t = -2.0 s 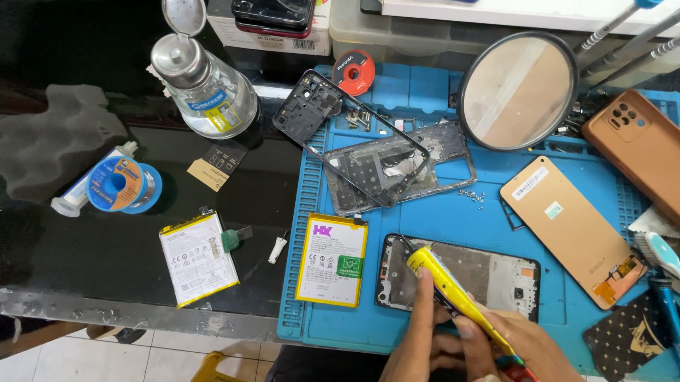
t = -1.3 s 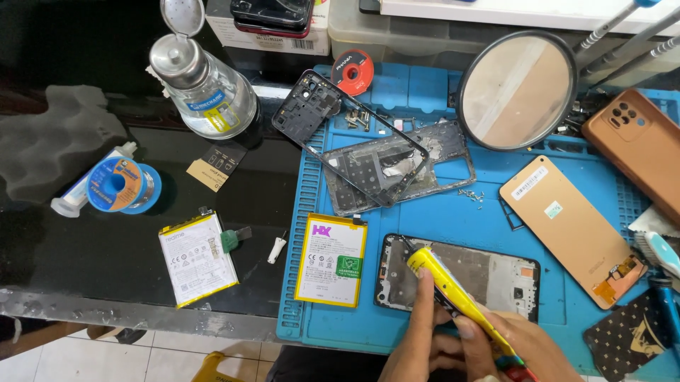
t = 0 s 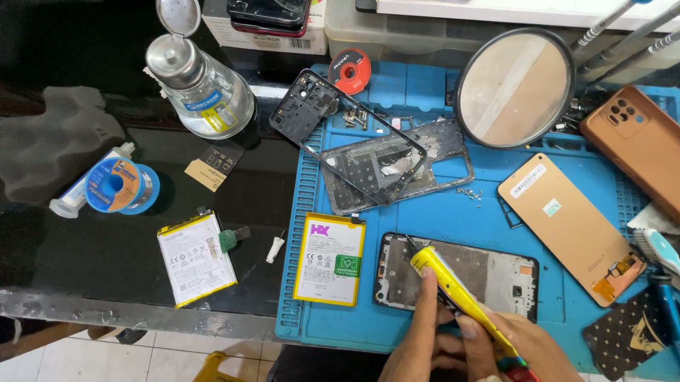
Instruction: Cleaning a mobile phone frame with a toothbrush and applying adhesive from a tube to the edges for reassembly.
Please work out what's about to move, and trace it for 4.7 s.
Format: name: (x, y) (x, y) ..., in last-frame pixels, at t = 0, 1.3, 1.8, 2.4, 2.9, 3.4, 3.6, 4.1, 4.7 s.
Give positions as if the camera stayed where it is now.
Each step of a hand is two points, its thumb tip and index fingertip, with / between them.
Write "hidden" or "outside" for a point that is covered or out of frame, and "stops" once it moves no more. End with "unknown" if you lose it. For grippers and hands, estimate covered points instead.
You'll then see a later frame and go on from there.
yellow adhesive tube: (458, 294) (464, 296) (462, 296) (463, 297) (465, 297) stops
left hand: (476, 336)/(425, 270) (485, 324)/(427, 268) (484, 326)/(426, 269) (485, 323)/(428, 268) (489, 326)/(429, 270) (492, 325)/(432, 271) (490, 329)/(431, 272) (494, 332)/(434, 273) (496, 329)/(435, 276)
right hand: (477, 336)/(468, 303) (470, 323)/(465, 312) (473, 325)/(466, 310) (475, 330)/(470, 307) (474, 330)/(470, 310) (480, 335)/(475, 310) stops

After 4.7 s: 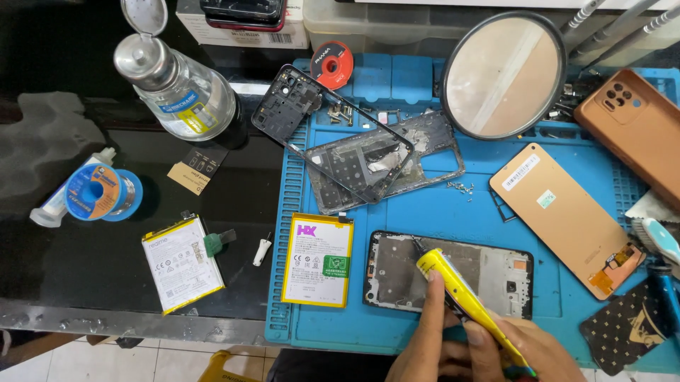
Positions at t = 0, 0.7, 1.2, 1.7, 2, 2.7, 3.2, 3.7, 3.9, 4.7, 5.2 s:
yellow adhesive tube: (463, 296) (466, 298) (468, 297) (470, 297) (473, 299) (476, 299) (479, 300) (477, 300) (477, 300) (474, 300) (485, 302)
left hand: (488, 327)/(427, 273) (487, 327)/(430, 272) (505, 338)/(438, 274) (504, 330)/(439, 269) (505, 331)/(439, 271) (517, 336)/(450, 276) (509, 326)/(445, 269) (502, 328)/(440, 271) (510, 329)/(445, 272) (512, 332)/(446, 274) (523, 335)/(453, 276)

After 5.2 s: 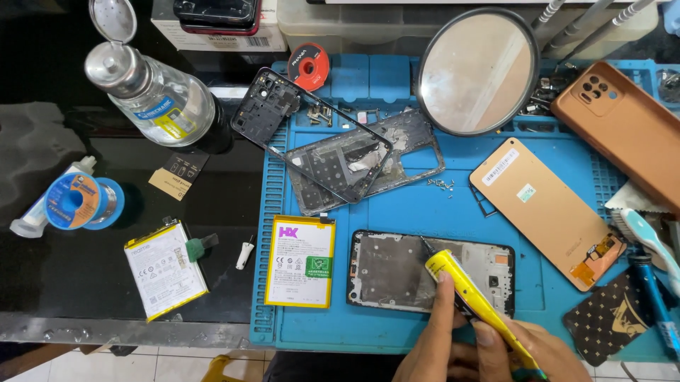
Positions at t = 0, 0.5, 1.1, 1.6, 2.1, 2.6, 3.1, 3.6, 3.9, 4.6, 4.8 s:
left hand: (504, 328)/(438, 272) (502, 330)/(437, 274) (502, 330)/(436, 275) (492, 324)/(428, 270) (500, 324)/(435, 268) (513, 333)/(446, 275) (502, 331)/(440, 273) (505, 327)/(443, 272) (503, 327)/(442, 272) (514, 330)/(450, 273) (514, 301)/(451, 249)
right hand: (479, 325)/(473, 306) (470, 322)/(465, 302) (463, 327)/(458, 303) (479, 328)/(474, 309) (478, 319)/(476, 313) (474, 319)/(471, 324) (491, 327)/(482, 340) (494, 334)/(490, 314) (492, 334)/(489, 312) (493, 326)/(489, 314) (495, 327)/(492, 315)

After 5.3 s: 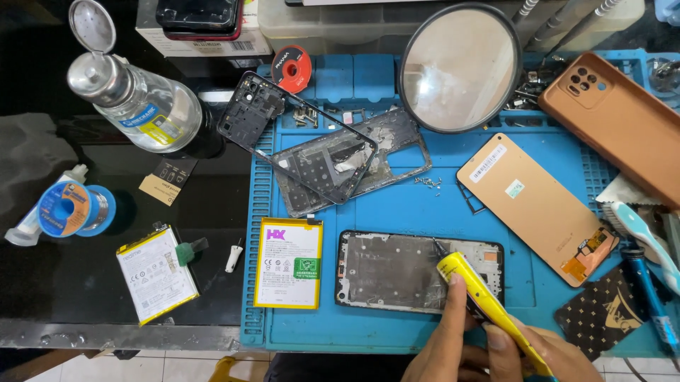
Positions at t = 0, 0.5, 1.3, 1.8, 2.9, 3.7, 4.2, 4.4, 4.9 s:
yellow adhesive tube: (482, 300) (482, 300) (476, 300) (480, 302) (489, 303) (494, 305) stops
left hand: (505, 324)/(445, 267) (504, 325)/(450, 266) (505, 312)/(459, 253) (501, 276)/(451, 225) (509, 326)/(455, 269) (513, 328)/(462, 270) (520, 333)/(467, 272) (514, 335)/(466, 273) (509, 338)/(472, 280)
right hand: (496, 328)/(497, 316) (498, 329)/(498, 315) (511, 327)/(507, 325) (501, 329)/(499, 324) (507, 328)/(503, 322) (504, 330)/(508, 321) (513, 333)/(513, 320) (504, 327)/(509, 322) (504, 329)/(509, 322)

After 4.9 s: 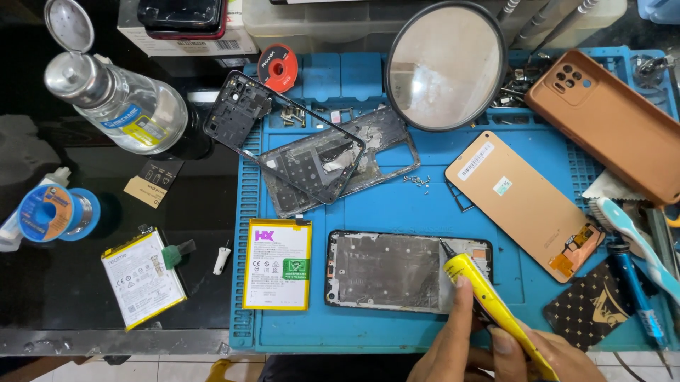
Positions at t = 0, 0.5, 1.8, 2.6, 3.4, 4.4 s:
yellow adhesive tube: (489, 301) (498, 302) (514, 305) (510, 304) (508, 303) (515, 304)
left hand: (500, 332)/(464, 276) (518, 333)/(466, 271) (535, 342)/(479, 273) (535, 356)/(482, 278) (537, 357)/(480, 278) (547, 365)/(490, 279)
right hand: (496, 324)/(501, 317) (502, 324)/(501, 313) (511, 315)/(517, 322) (516, 325)/(524, 315) (516, 323)/(529, 311) (522, 328)/(532, 312)

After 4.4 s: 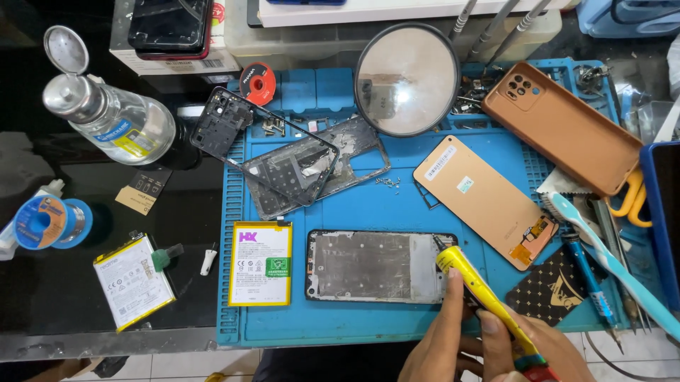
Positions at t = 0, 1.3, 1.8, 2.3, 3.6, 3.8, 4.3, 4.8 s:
yellow adhesive tube: (481, 294) (481, 295) (487, 294) (495, 295) (501, 301) (500, 298) (500, 299) (501, 305)
left hand: (502, 343)/(455, 271) (501, 346)/(455, 272) (502, 348)/(462, 275) (520, 357)/(468, 272) (517, 353)/(476, 278) (520, 361)/(475, 277) stops
right hand: (492, 317)/(503, 303) (489, 311)/(503, 301) (487, 308)/(497, 307) (495, 308)/(503, 316) (501, 314)/(508, 318) (499, 312)/(506, 314) (501, 315)/(510, 316) (501, 320)/(510, 326)

